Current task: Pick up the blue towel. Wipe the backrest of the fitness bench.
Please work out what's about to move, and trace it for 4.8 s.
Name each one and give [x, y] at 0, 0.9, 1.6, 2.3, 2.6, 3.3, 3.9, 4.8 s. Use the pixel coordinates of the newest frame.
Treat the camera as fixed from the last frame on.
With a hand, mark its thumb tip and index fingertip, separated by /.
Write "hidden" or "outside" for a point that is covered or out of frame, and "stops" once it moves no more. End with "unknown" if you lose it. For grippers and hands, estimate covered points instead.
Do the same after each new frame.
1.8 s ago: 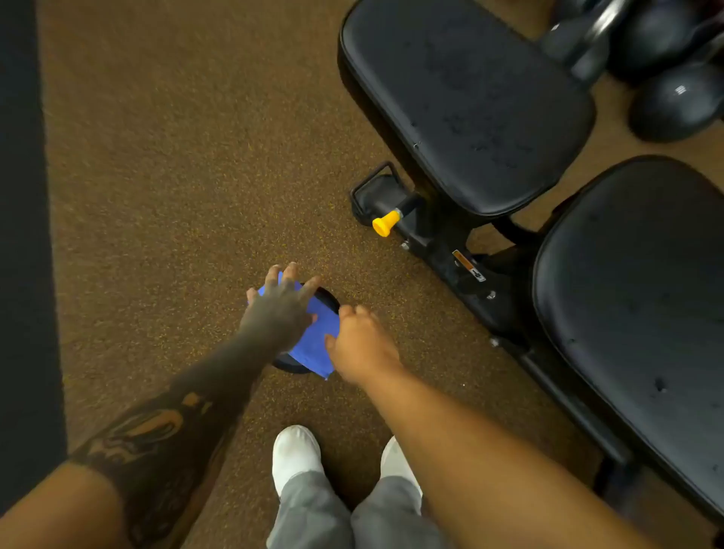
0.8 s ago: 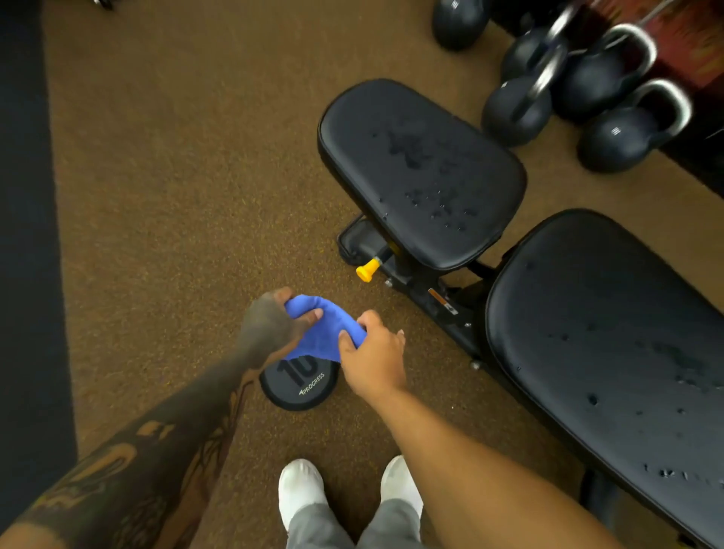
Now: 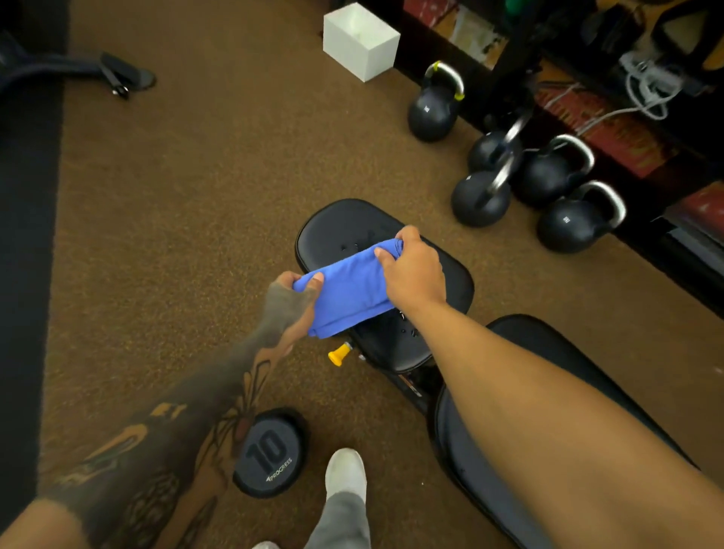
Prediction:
blue towel: [352, 289] [353, 259] [349, 237] [346, 257] [362, 252] [390, 282] [404, 282] [428, 306]
left hand: [316, 275]/[311, 290] [291, 235]/[319, 242] [304, 236]/[327, 234] [304, 225]/[327, 238] [309, 220]/[316, 232] [341, 241]/[340, 213] [354, 255]/[356, 222] [354, 256]/[356, 223]
right hand: [382, 245]/[395, 243] [337, 240]/[378, 224] [331, 225]/[349, 195] [326, 252]/[342, 219] [341, 242]/[364, 214] [373, 268]/[398, 242] [389, 264]/[422, 243] [417, 286]/[455, 274]

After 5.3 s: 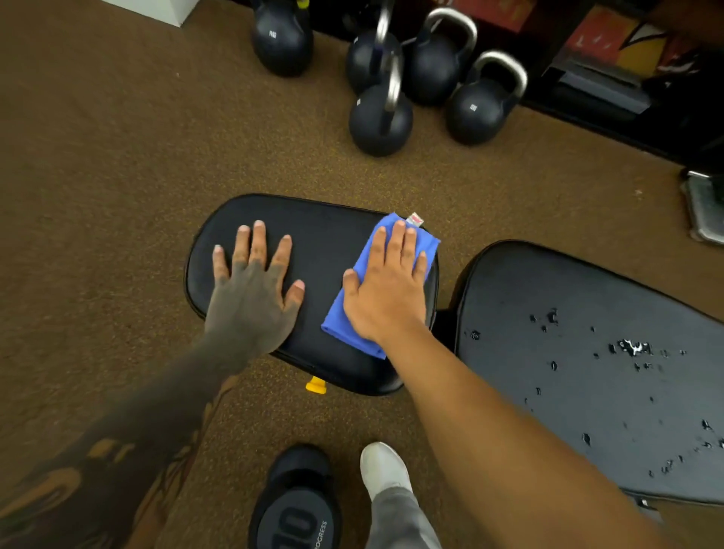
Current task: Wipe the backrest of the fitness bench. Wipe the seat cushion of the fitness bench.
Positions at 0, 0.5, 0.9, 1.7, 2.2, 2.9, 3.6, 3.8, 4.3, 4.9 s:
blue towel: [381, 285] [356, 258] [347, 250] [401, 304] [390, 330] [475, 329] [524, 348] [508, 338] [507, 331] [539, 385]
left hand: [299, 283]/[284, 236] [293, 273]/[272, 231] [298, 272]/[272, 235] [317, 287]/[290, 246] [390, 310]/[351, 298] [471, 315]/[451, 312] [480, 352]/[449, 335] [448, 342]/[459, 336] [453, 331]/[452, 315] [483, 326]/[459, 291]
right hand: [353, 267]/[387, 227] [322, 255]/[331, 202] [316, 250]/[315, 196] [373, 291]/[400, 246] [394, 271]/[408, 229] [493, 261]/[504, 261] [507, 330]/[518, 294] [485, 322]/[503, 282] [481, 321]/[493, 277] [515, 376]/[525, 328]

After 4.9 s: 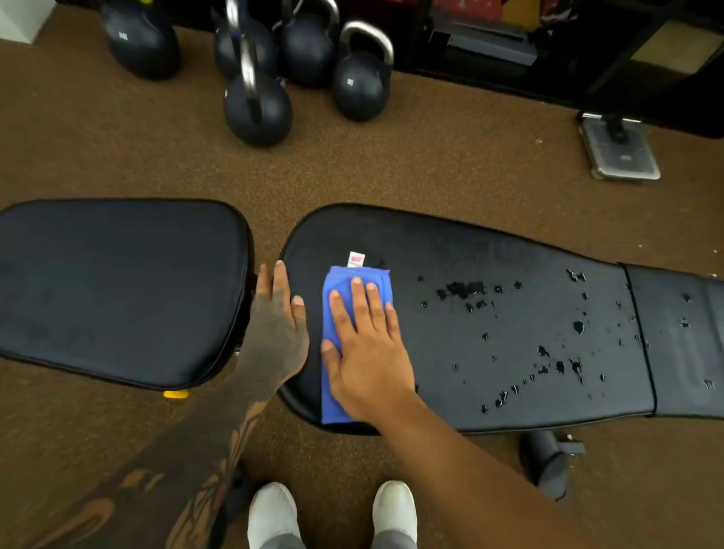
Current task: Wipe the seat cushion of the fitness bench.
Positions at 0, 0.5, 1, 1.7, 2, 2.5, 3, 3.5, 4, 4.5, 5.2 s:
blue towel: [355, 345] [390, 317] [388, 259] [388, 314] [405, 315] [376, 362] [397, 362] [439, 353] [468, 319] [467, 291] [517, 294]
left hand: [295, 297]/[274, 266] [316, 301]/[301, 257] [322, 301]/[314, 257] [338, 306]/[324, 261] [345, 314]/[334, 268] [342, 306]/[335, 265] [361, 308]/[355, 267] [395, 312]/[379, 266] [420, 306]/[401, 258] [418, 305]/[401, 258] [459, 313]/[452, 268]
right hand: [328, 341]/[338, 291] [364, 312]/[373, 267] [363, 251]/[376, 210] [360, 310]/[370, 263] [374, 307]/[395, 263] [345, 351]/[371, 303] [365, 358]/[382, 308] [410, 351]/[420, 301] [443, 318]/[448, 272] [443, 295]/[444, 249] [495, 284]/[516, 249]

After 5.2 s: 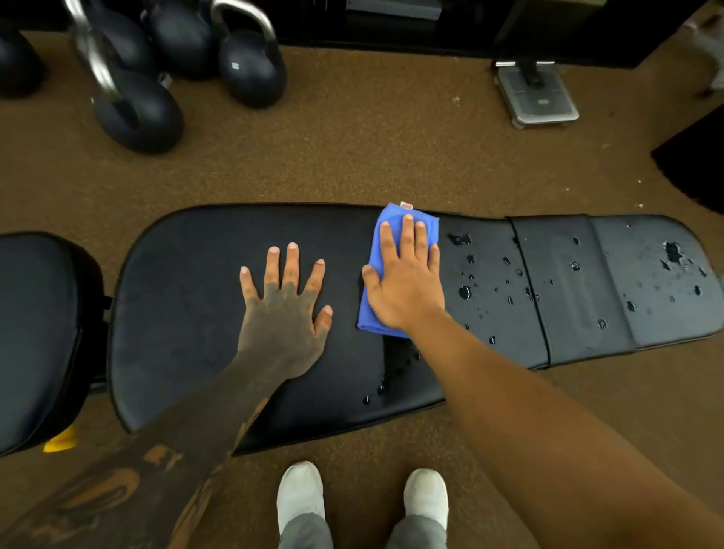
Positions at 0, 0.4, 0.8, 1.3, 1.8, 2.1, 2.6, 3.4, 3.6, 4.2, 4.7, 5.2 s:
blue towel: [397, 272] [411, 301] [390, 343] [400, 371] [444, 356] [457, 330] [472, 315] [464, 274] [482, 292] [507, 277] [516, 265] [534, 263]
left hand: [329, 306]/[317, 258] [334, 312]/[323, 265] [334, 322]/[323, 274] [334, 328]/[319, 281] [377, 328]/[354, 283] [394, 337]/[361, 287] [421, 363]/[375, 299] [431, 302]/[409, 254] [434, 288]/[420, 245] [436, 284]/[416, 244] [465, 291]/[441, 251] [491, 290]/[466, 250]
right hand: [370, 266]/[390, 224] [379, 305]/[387, 256] [365, 346]/[362, 296] [377, 377]/[371, 329] [422, 362]/[417, 313] [434, 334]/[432, 288] [450, 318]/[447, 274] [442, 273]/[444, 232] [463, 293]/[458, 252] [491, 276]/[490, 238] [498, 265]/[501, 225] [513, 268]/[515, 224]

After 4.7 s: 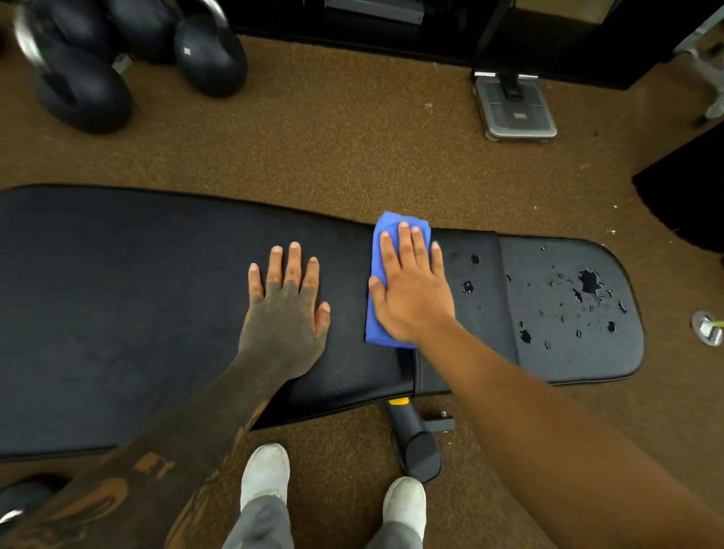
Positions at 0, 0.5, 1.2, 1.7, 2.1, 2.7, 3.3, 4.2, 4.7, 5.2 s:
blue towel: [398, 280] [420, 279] [427, 304] [446, 298] [453, 303] [492, 309] [501, 311] [551, 324] [551, 322] [563, 314]
left hand: [324, 302]/[308, 256] [357, 305]/[339, 257] [366, 303]/[345, 255] [405, 303]/[396, 262] [410, 305]/[398, 262] [425, 314]/[414, 269] [443, 330]/[430, 285] [493, 389]/[458, 293] [510, 386]/[478, 292] [527, 339]/[500, 282]
right hand: [376, 277]/[389, 234] [393, 282]/[406, 235] [407, 315]/[409, 263] [426, 300]/[433, 256] [432, 311]/[432, 267] [471, 310]/[477, 268] [474, 311]/[484, 268] [529, 319]/[537, 284] [530, 318]/[536, 282] [542, 314]/[545, 277]

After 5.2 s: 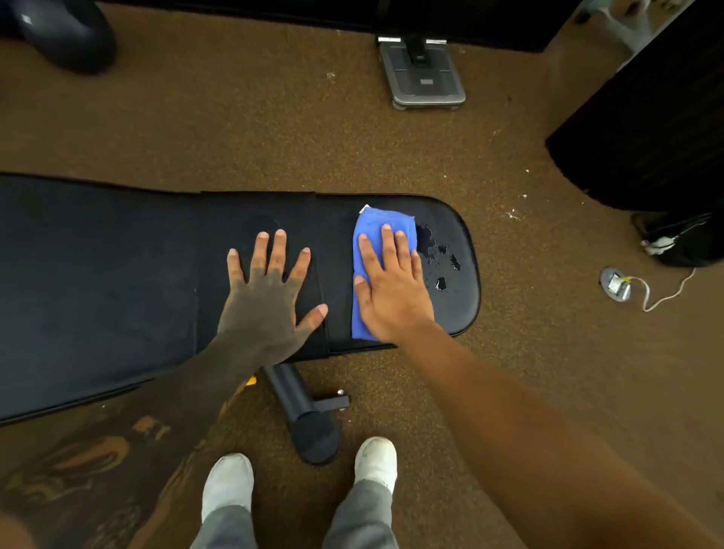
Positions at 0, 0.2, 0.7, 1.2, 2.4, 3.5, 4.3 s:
blue towel: [384, 274] [377, 284] [393, 287] [430, 289] [425, 239] [439, 248] [404, 236]
left hand: [326, 303]/[304, 245] [329, 311]/[303, 246] [334, 309]/[304, 245] [358, 305]/[336, 249] [344, 277]/[309, 227] [326, 265]/[305, 219] [313, 255]/[302, 211]
right hand: [359, 276]/[366, 237] [354, 289]/[357, 246] [372, 292]/[374, 250] [409, 291]/[414, 251] [403, 238]/[411, 202] [426, 232]/[458, 211] [384, 237]/[388, 199]

